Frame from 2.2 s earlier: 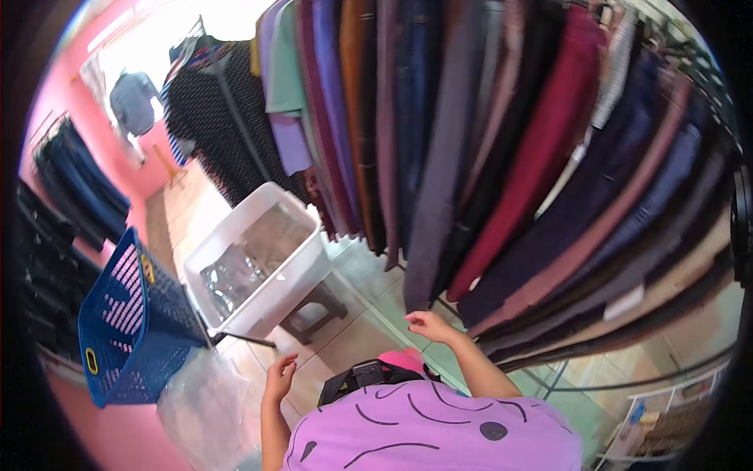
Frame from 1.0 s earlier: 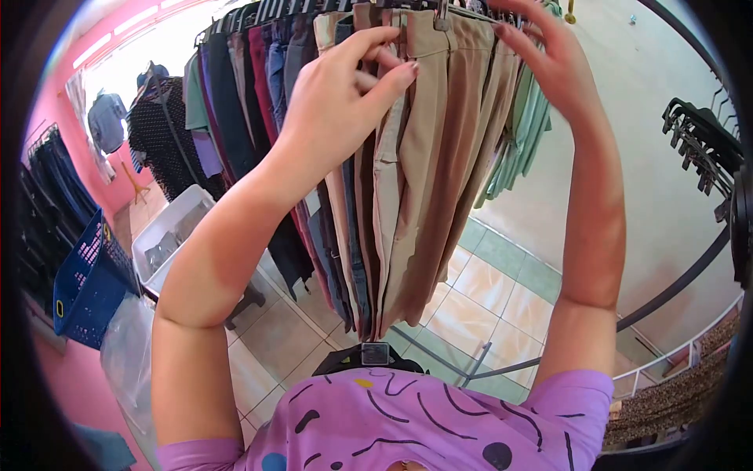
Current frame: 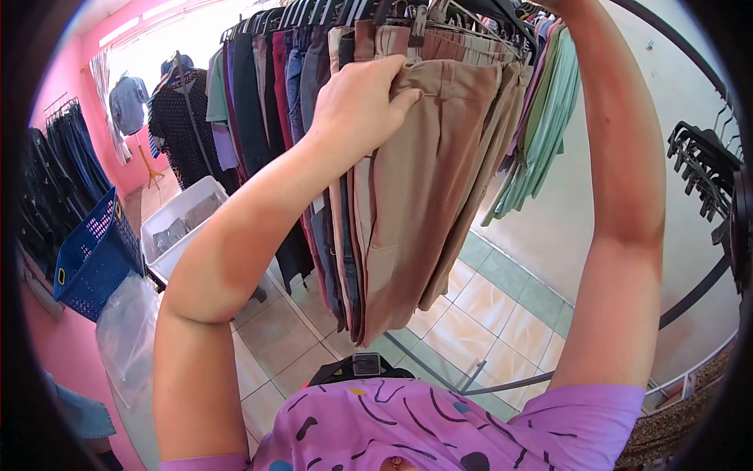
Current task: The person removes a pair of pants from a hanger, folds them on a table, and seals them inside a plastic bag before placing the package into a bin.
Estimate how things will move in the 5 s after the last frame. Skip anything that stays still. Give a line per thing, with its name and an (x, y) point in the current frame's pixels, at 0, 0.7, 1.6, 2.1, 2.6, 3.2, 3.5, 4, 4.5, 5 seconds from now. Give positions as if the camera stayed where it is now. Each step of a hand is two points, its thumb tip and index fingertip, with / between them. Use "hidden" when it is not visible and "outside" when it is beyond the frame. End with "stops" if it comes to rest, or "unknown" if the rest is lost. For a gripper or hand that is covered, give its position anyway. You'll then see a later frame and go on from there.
tan cargo garment: (429, 188) (423, 191) (423, 216) (348, 319) (307, 332) (286, 326) (262, 322) (268, 318) (221, 335) outside
black clip hanger: (471, 21) (513, 23) (550, 36) (581, 193) (697, 87) hidden hidden hidden hidden hidden
left hand: (414, 92)/(398, 68) (395, 101)/(387, 89) (398, 116)/(395, 95) (303, 260)/(309, 257) (271, 299)/(272, 299) (223, 285)/(225, 282) (198, 280)/(200, 284) (239, 299)/(230, 283) (170, 333)/(155, 324) unknown
right hand: outside (528, 55)/(524, 53) (573, 80)/(563, 80) (616, 271)/(619, 254) (704, 178)/(709, 149) (642, 293)/(678, 285) (312, 319)/(302, 283) (242, 293)/(237, 283) (273, 349)/(255, 329) (136, 365)/(125, 364)

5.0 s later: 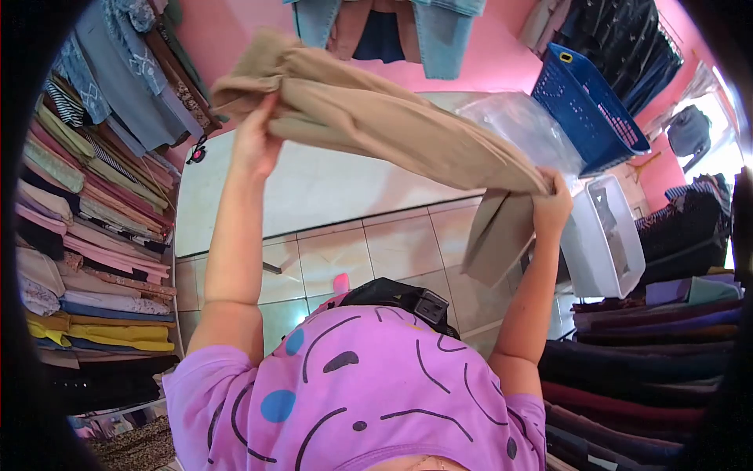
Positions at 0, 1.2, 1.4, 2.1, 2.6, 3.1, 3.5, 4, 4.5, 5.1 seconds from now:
tan cargo garment: (394, 130) (329, 172) (328, 166) (295, 47) (342, 154) (322, 168) (312, 148) (318, 134) (314, 142) (304, 144)
left hand: (269, 95)/(274, 80) (225, 197)/(225, 178) (218, 190)/(219, 181) (144, 145)/(144, 141) (216, 230)/(223, 219) (207, 240)/(213, 230) (205, 196)/(203, 195) (237, 196)/(233, 177) (199, 210)/(203, 214) (247, 218)/(231, 199)
right hand: (535, 187)/(538, 170) (450, 158)/(446, 153) (462, 136)/(461, 135) (564, 59)/(566, 56) (490, 214)/(488, 219) (496, 224)/(492, 224) (498, 153)/(495, 152) (358, 190)/(351, 168) (443, 144)/(442, 141) (350, 182)/(346, 158)

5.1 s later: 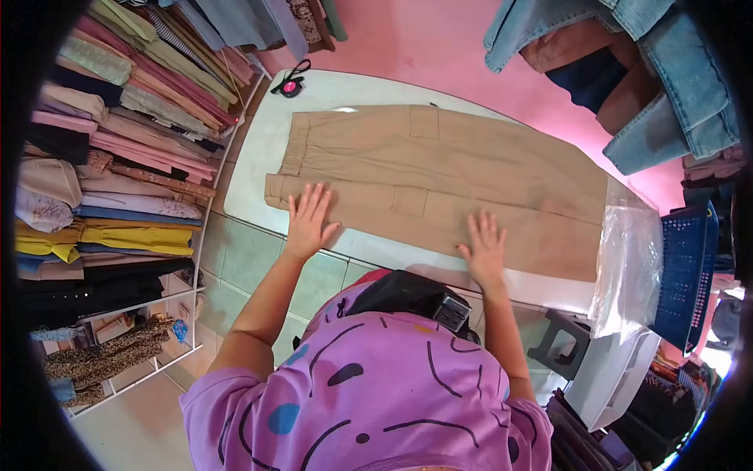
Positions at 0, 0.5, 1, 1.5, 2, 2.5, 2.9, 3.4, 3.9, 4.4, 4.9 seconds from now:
tan cargo garment: (438, 183) (438, 183) (434, 186) (438, 200) (438, 200) (438, 200) (448, 214) (440, 238) (431, 227) (431, 227) (426, 221)
left hand: (331, 220)/(319, 188) (291, 201)/(299, 176) (268, 178)/(270, 179) (293, 197)/(289, 173) (296, 196)/(287, 173) (307, 138)/(319, 109) (291, 139)/(292, 132) (276, 184)/(285, 180) (303, 182)/(300, 159) (285, 200)/(288, 191) (290, 193)/(298, 196)
right hand: (473, 241)/(485, 213) (499, 272)/(514, 246) (529, 272)/(531, 248) (497, 276)/(508, 249) (542, 278)/(558, 269) (560, 178)/(561, 162) (585, 186)/(581, 180) (580, 284)/(593, 270) (557, 273)/(572, 270) (515, 237)/(532, 225) (378, 242)/(375, 213)

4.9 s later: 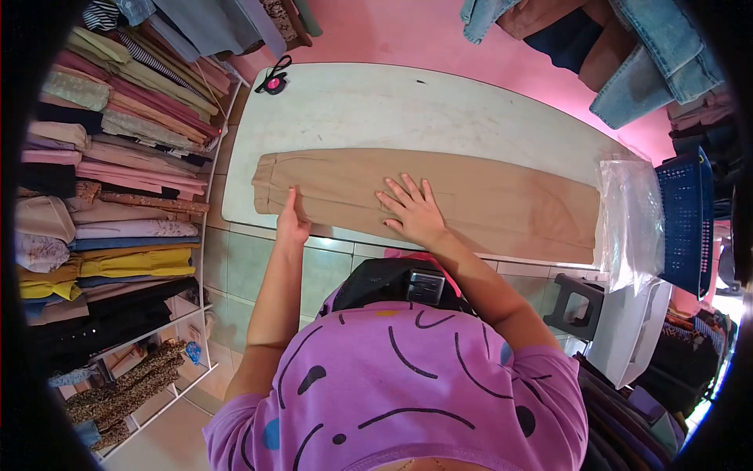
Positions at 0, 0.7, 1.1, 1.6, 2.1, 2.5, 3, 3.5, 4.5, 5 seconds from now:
tan cargo garment: (426, 200) (483, 201) (488, 204) (501, 210) (499, 206) (490, 201) (542, 201) (525, 211) (557, 162) (544, 160)
left hand: (290, 187)/(297, 190) (417, 239)/(434, 206) (422, 227)/(434, 195) (427, 200)/(428, 167) (395, 183)/(385, 162) (389, 172)/(386, 159) (525, 247)/(547, 215) (512, 230)/(524, 203) (511, 187)/(514, 169) (508, 200)/(507, 185)
right hand: (387, 223)/(380, 194) (539, 205)/(512, 194) (511, 212)/(512, 203) (467, 203)/(483, 179) (462, 202)/(479, 179) (447, 190)/(460, 171) (586, 224)/(583, 203) (562, 221)/(584, 219) (554, 228)/(555, 205) (534, 214)/(552, 186)

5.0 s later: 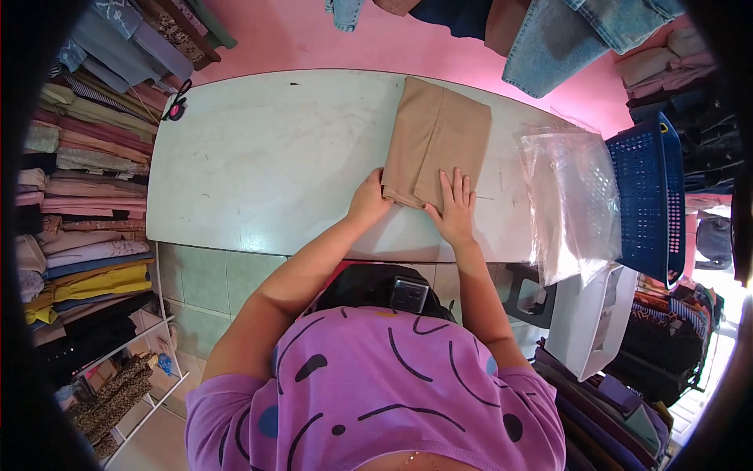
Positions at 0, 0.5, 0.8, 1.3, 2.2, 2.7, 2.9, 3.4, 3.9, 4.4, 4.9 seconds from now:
tan cargo garment: (435, 144) (434, 147) (429, 154) (431, 158) (431, 162) (433, 160) (436, 160) (437, 163) (431, 159) (434, 153) (457, 163)
left hand: (388, 194)/(387, 178) (384, 191)/(380, 187) (379, 178)/(377, 189) (389, 190)/(380, 182) (399, 200)/(398, 196) (397, 195)/(409, 197) (396, 200)/(403, 197) (392, 207)/(385, 177) (402, 227)/(423, 209) (410, 137)/(423, 126) (422, 156)/(433, 127)
right hand: (424, 206)/(443, 172) (419, 214)/(440, 175) (437, 209)/(458, 181) (442, 216)/(452, 189) (463, 214)/(476, 194) (431, 216)/(434, 189) (445, 211)/(436, 191) (449, 221)/(440, 203) (442, 225)/(442, 203) (415, 196)/(426, 171) (435, 194)/(447, 168)

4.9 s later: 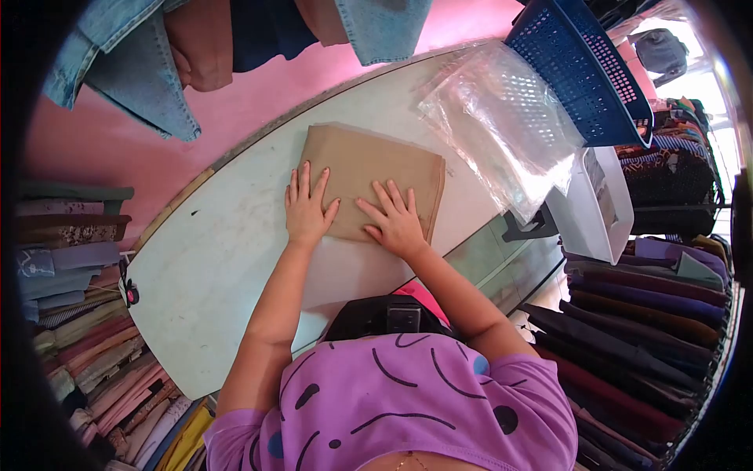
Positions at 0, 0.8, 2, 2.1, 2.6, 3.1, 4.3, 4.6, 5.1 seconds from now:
clear plastic bag: (500, 127) (501, 125) (501, 126) (503, 126) (506, 130) (455, 151) (334, 203) (228, 280) (235, 311)
right hand: (370, 227)/(364, 201) (507, 137)/(509, 133) (514, 127)/(515, 124) (514, 133)/(514, 131) (513, 156)/(507, 151) (523, 141)/(520, 133) (512, 149)/(517, 138) (507, 150)/(508, 146) (416, 205)/(411, 197)

